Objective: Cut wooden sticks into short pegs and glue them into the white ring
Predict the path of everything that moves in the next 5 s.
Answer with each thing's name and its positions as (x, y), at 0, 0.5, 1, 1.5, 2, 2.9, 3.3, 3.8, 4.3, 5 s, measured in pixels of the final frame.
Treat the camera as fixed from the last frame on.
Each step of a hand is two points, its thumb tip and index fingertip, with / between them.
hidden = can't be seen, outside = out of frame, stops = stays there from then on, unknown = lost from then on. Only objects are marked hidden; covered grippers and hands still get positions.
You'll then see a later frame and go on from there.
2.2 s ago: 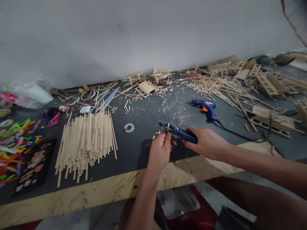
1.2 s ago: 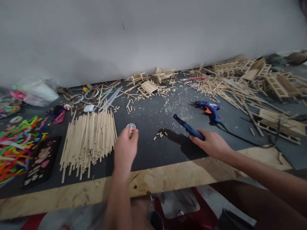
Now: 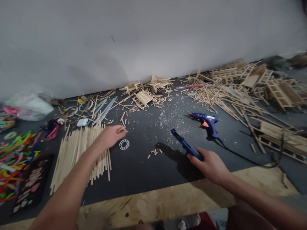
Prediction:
blue hand cutter: (187, 146) (188, 146) (188, 146) (188, 145) (188, 144) (185, 175) (183, 173) (184, 166) (192, 161) (193, 158)
short wooden stick: (121, 130) (128, 113) hidden hidden hidden hidden hidden hidden hidden hidden
short wooden stick: hidden hidden hidden hidden (147, 144) (168, 173) (168, 168) (170, 162) hidden hidden
left hand: (128, 132)/(125, 134) (133, 115)/(131, 115) (138, 112)/(138, 111) (141, 112)/(139, 115) (152, 148)/(149, 149) (170, 183)/(170, 187) (169, 178)/(171, 181) (170, 169)/(173, 175) unknown
right hand: (189, 155)/(195, 162) (189, 155)/(196, 162) (189, 155)/(197, 162) (189, 155)/(197, 161) (190, 155)/(196, 162) (196, 189)/(189, 172) (193, 184)/(191, 177) (192, 175)/(197, 176) (200, 171)/(205, 174) (199, 168)/(204, 173)

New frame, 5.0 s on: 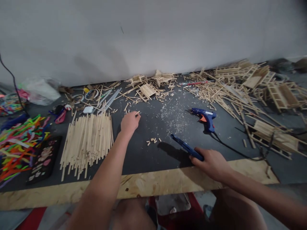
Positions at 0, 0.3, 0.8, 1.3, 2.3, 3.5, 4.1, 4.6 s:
blue hand cutter: (188, 148) (188, 148) (187, 150) (181, 155) (178, 156) (186, 147) stops
short wooden stick: (138, 114) (140, 120) (153, 136) (165, 153) (164, 152) hidden hidden hidden
left hand: (140, 117)/(140, 117) (144, 122)/(142, 123) (154, 140)/(154, 142) (168, 155)/(172, 161) (166, 158)/(170, 165) unknown
right hand: (192, 156)/(197, 161) (192, 156)/(196, 161) (192, 158)/(196, 161) (187, 165)/(184, 157) (183, 165)/(186, 164) (190, 155)/(196, 158) stops

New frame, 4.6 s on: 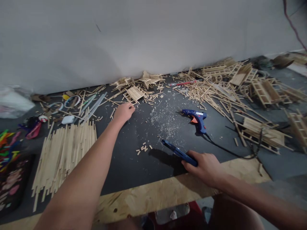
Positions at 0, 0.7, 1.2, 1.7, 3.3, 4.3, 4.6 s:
blue hand cutter: (180, 153) (181, 151) (173, 170) (170, 174) (173, 167) (177, 163) (180, 153)
short wooden stick: (131, 107) (138, 131) (154, 168) (154, 172) (161, 168) (157, 165) hidden
left hand: (134, 108)/(134, 110) (138, 134)/(142, 133) (151, 177)/(157, 175) (151, 183)/(156, 186) (160, 173)/(164, 179) (157, 168)/(161, 170) unknown
right hand: (184, 161)/(191, 165) (185, 162)/(188, 166) (177, 186)/(174, 168) (177, 190)/(174, 171) (180, 179)/(187, 180) (185, 173)/(192, 172) (187, 164)/(194, 163)

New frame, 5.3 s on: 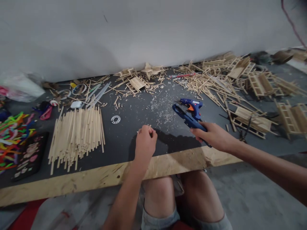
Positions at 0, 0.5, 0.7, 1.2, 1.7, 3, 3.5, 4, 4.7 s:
blue hand cutter: (189, 120) (180, 122) (175, 126) (165, 146) (165, 146) (165, 149) (165, 143) (170, 138) (168, 146)
short wooden stick: hidden (138, 136) (142, 140) (151, 142) (151, 141) (152, 145) (150, 143) (149, 142) (152, 143)
left hand: (152, 132)/(152, 135) (137, 142)/(138, 147) (142, 144)/(146, 144) (150, 145)/(156, 152) (151, 146)/(157, 153) (153, 151)/(158, 158) (150, 145)/(156, 152) (149, 145)/(155, 144) (151, 147)/(156, 155)
right hand: (191, 129)/(196, 137) (182, 132)/(188, 139) (177, 136)/(181, 139) (172, 154)/(169, 146) (172, 154)/(169, 148) (172, 156)/(174, 156) (171, 150)/(176, 152) (174, 146)/(178, 148) (175, 155)/(171, 146)

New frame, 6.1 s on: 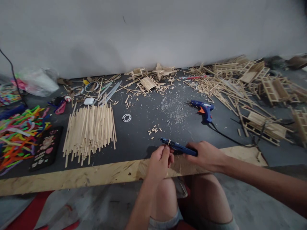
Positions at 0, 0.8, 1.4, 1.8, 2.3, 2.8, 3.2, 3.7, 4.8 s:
blue hand cutter: (179, 147) (187, 139) (190, 138) (199, 114) (197, 100) (200, 105) (210, 108) (212, 113) (215, 117)
short wooden stick: (169, 143) (145, 132) hidden hidden hidden hidden hidden hidden hidden
tiny wooden peg: hidden hidden hidden (157, 108) (177, 115) (176, 120) (182, 124) (187, 130) hidden
left hand: (169, 146)/(173, 154) (148, 134)/(149, 135) (159, 107)/(158, 107) (160, 108)/(162, 108) (177, 117)/(176, 115) (176, 122)/(173, 118) (181, 127)/(178, 122) (184, 133)/(185, 129) (142, 117)/(142, 116)
right hand: (186, 154)/(188, 156) (191, 146)/(197, 151) (193, 144)/(197, 150) (193, 126)/(194, 131) (179, 115)/(181, 114) (178, 121)/(179, 117) (185, 125)/(186, 121) (189, 131)/(188, 127) (197, 133)/(195, 130)

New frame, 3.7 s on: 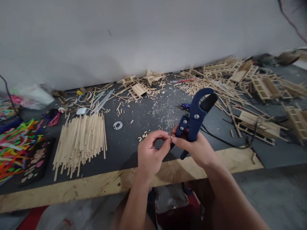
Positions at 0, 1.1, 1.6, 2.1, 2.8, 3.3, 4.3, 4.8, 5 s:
blue hand cutter: (194, 118) (197, 122) (198, 120) (204, 114) (196, 119) (191, 118) (190, 113) (187, 117) (185, 118)
short wooden stick: hidden hidden hidden hidden hidden hidden (117, 98) (160, 134) (167, 137)
left hand: (168, 140)/(168, 136) (131, 124)/(131, 123) (131, 118)/(133, 117) (177, 130)/(178, 124) (167, 133)/(168, 133) unknown
right hand: (172, 139)/(173, 134) (181, 139)/(180, 136) (182, 139)/(181, 135) (189, 130)/(187, 127) (185, 134)/(182, 132) (182, 135)/(180, 132) (181, 128)/(179, 126) (173, 134)/(172, 131) (169, 138)/(168, 133)

